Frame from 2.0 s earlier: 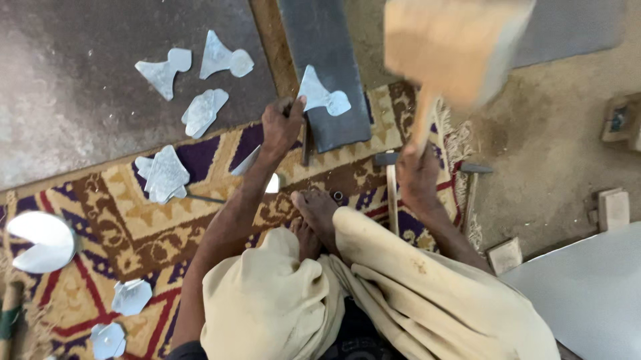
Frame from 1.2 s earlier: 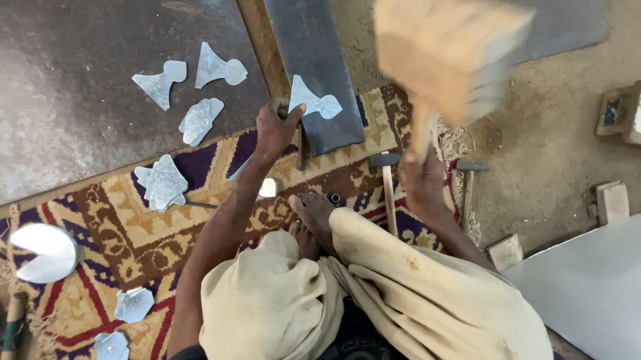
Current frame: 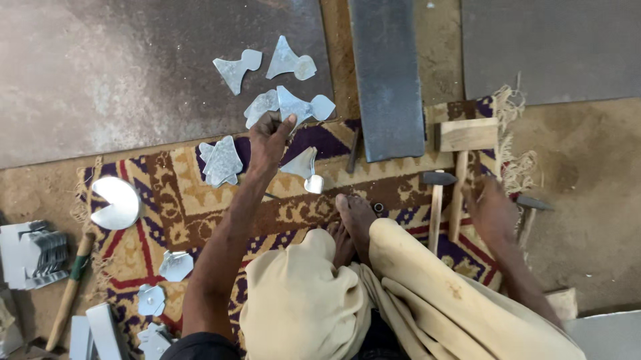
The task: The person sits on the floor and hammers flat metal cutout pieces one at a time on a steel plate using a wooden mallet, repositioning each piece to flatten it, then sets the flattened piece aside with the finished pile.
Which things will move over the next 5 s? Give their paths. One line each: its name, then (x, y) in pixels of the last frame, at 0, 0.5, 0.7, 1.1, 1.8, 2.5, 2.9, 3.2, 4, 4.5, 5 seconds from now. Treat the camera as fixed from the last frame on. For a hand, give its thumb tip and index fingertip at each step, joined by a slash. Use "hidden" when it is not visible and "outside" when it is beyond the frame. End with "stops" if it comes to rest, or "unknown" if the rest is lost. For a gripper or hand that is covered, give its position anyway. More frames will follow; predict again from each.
flared metal cutout with spade tip: (301, 107) (234, 66) (235, 69) (243, 71) stops
flared metal cutout with spade tip: (303, 168) (303, 168) (303, 168) (303, 168) (303, 168) (303, 168) (303, 168) (303, 168) (303, 168) (303, 168) (336, 183)
stacked pair of flared metal cutouts: (309, 177) (309, 177) (309, 177) (309, 177) (309, 177) (309, 177) (309, 177) (309, 177) (309, 177) (332, 166) (336, 158)
left hand: (294, 117)/(291, 124) (233, 73)/(230, 84) (237, 82)/(228, 95) (293, 83)/(253, 61) (294, 73)/(265, 62) (230, 81)/(196, 76) (249, 73)/(236, 33) (257, 89)/(235, 57) (300, 183)/(288, 166) (308, 176)/(306, 176) (328, 194)/(328, 193)
right hand: (470, 181)/(476, 191) (330, 208)/(334, 201) (328, 232)/(334, 225) (331, 231)/(336, 225) (332, 233)/(337, 225) (336, 230)/(334, 223) (340, 235)/(331, 226) (336, 230)/(337, 223) (340, 224)/(344, 222) (353, 209)/(346, 217) (358, 199)/(343, 209)

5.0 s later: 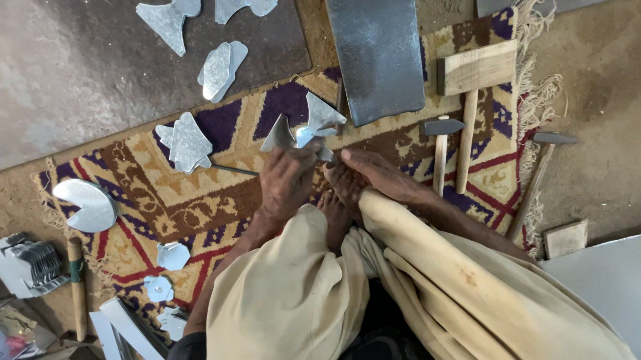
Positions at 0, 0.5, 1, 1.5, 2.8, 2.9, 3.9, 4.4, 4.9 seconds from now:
wooden mallet: (475, 88) (475, 88) (475, 88) (475, 88) (475, 81) (478, 79) (390, 0) outside outside
flared metal cutout with spade tip: (317, 151) (331, 168) (356, 172) (354, 173) (342, 35) (343, 37) (359, 41) (357, 19) (358, 21)
stacked pair of flared metal cutouts: (309, 124) (309, 124) (309, 124) (307, 139) (294, 152) stops
left hand: (312, 160)/(311, 160) (321, 170)/(318, 171) (316, 150)/(298, 118) (308, 110)/(309, 110) (327, 45)/(319, 58) (329, 44)/(322, 62) (343, 39)/(330, 61) (338, 30)/(338, 59) (338, 26)/(331, 58)
right hand: (347, 160)/(332, 172) (352, 161)/(340, 163) (362, 164)/(359, 161) (363, 167)/(359, 162) (462, 145)/(466, 155) (466, 141)/(466, 154) (417, 99)/(420, 112) (521, 76)/(480, 86) (440, 69)/(440, 60)

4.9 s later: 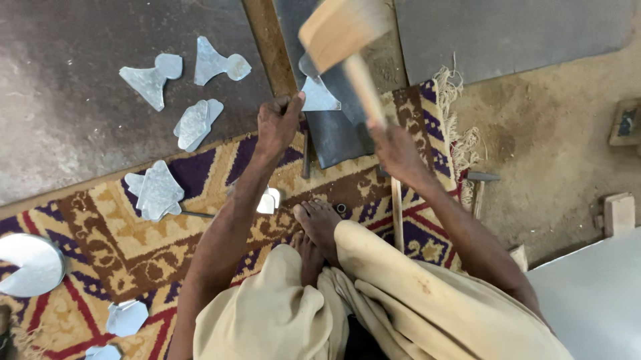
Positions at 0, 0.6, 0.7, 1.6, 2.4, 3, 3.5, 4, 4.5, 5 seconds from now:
wooden mallet: (350, 48) (380, 86) (388, 66) (382, 73) (378, 89) (556, 130) (386, 30) (464, 56) (388, 53) (413, 78)
flared metal cutout with spade tip: (317, 90) (317, 88) (318, 88) (317, 90) (297, 96) (311, 93) (312, 91) (316, 90) stops
left hand: (300, 93)/(295, 117) (303, 97)/(300, 119) (304, 97)/(298, 120) (303, 98)/(296, 119) (281, 98)/(274, 107) (304, 87)/(274, 53) (292, 93)/(290, 115) (297, 89)/(292, 108) (300, 96)/(297, 112) (300, 100)/(296, 116)
right hand: (385, 127)/(384, 120) (403, 154)/(400, 157) (402, 160)/(398, 170) (402, 163)/(407, 162) (388, 168)/(387, 173) (433, 96)/(417, 121) (400, 139)/(389, 147) (414, 135)/(404, 147) (408, 154)/(401, 161) (409, 160)/(411, 150)

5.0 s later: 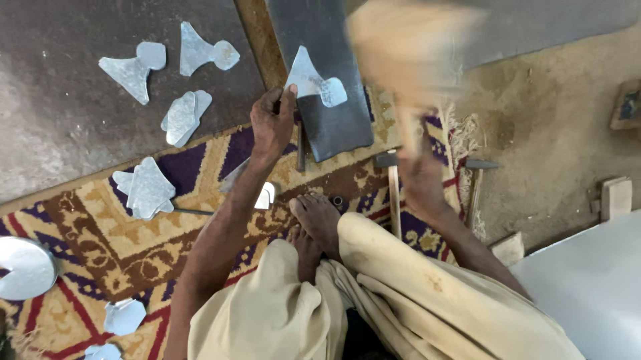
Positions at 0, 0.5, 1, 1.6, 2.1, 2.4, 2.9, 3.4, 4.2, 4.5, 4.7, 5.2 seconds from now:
wooden mallet: (411, 62) (397, 40) (366, 66) (366, 82) (360, 90) (428, 36) (447, 45) (365, 45) (389, 76) (382, 81) (399, 106) (402, 117)
flared metal cutout with spade tip: (311, 80) (311, 83) (309, 88) (307, 94) (304, 100) (302, 87) (306, 88) (308, 94) (304, 90) (295, 102) (249, 146) (201, 179)
left hand: (292, 88)/(289, 105) (291, 94)/(286, 114) (291, 101)/(290, 123) (292, 109)/(294, 129) (288, 86)/(281, 87) (281, 87)/(276, 92) (290, 89)/(284, 106) (290, 97)/(286, 114) (285, 95)/(285, 112) (278, 108)/(280, 125) (235, 161)/(244, 170) (198, 194)/(176, 193)
right hand: (407, 149)/(408, 138) (401, 133)/(392, 137) (395, 157)/(388, 153) (388, 164)/(392, 179) (377, 166)/(384, 174) (429, 150)/(417, 155) (411, 144)/(401, 149) (388, 135)/(386, 137) (399, 171)/(394, 161) (396, 162)/(394, 184) (401, 164)/(399, 186) (390, 175)/(393, 193)

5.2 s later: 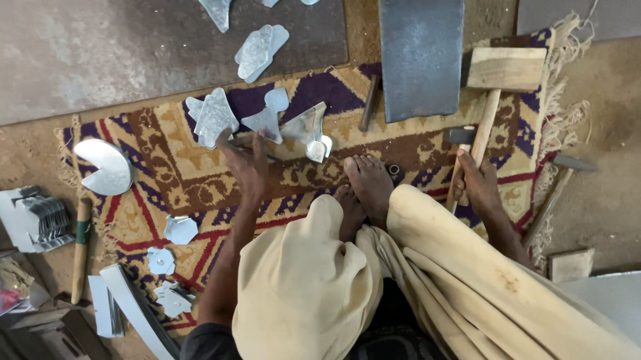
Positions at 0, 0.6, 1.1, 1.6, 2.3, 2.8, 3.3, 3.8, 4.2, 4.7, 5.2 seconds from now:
wooden mallet: (498, 87) (499, 88) (508, 83) (508, 83) (508, 83) (508, 83) (513, 72) outside outside outside outside
stacked pair of flared metal cutouts: (309, 130) (321, 135) (467, 101) (449, 92) (447, 92) (418, 38) (413, 39) stops
left hand: (261, 133)/(240, 129) (310, 126)/(305, 111) (405, 132)/(409, 122) (399, 119)/(390, 92) (391, 123)/(393, 100) (378, 55)/(373, 46) (374, 55)/(364, 73) (379, 50)/(369, 67) stops
right hand: (462, 152)/(460, 172) (460, 156)/(458, 174) (461, 124)/(430, 130) (419, 130)/(417, 112) (410, 141)/(423, 107) (474, 137)/(494, 141) (483, 132)/(473, 152) (464, 112)/(455, 114) (481, 95)/(470, 89) (470, 91)/(460, 90) (518, 77)/(495, 103)

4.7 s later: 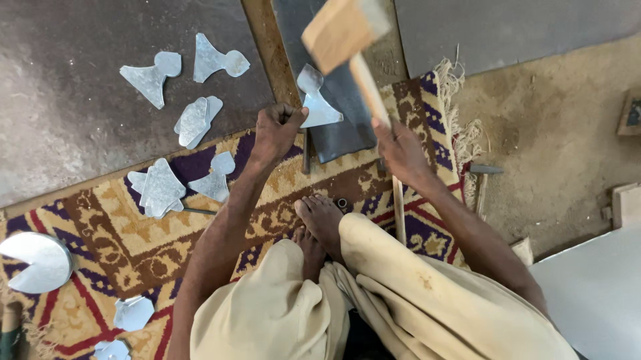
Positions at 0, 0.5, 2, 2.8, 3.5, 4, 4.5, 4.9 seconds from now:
wooden mallet: (351, 48) (478, 44) (355, 85) (414, 48) (387, 41) (414, 119) stops
stacked pair of flared metal cutouts: (317, 102) (315, 103) (310, 83) (313, 84) (316, 113) (313, 97) (321, 117) (329, 135)
left hand: (305, 111)/(299, 126) (305, 110)/(298, 124) (299, 94)/(291, 113) (297, 91)/(288, 112) (297, 125)/(294, 121) (313, 87)/(307, 89) (335, 133)/(338, 117) (308, 142)/(308, 140)
right hand: (381, 131)/(375, 131) (407, 118)/(399, 139) (389, 146)/(391, 161) (408, 148)/(401, 152) (386, 140)/(382, 143) (403, 163)/(411, 162) (346, 153)/(350, 145) (349, 146)/(349, 135)

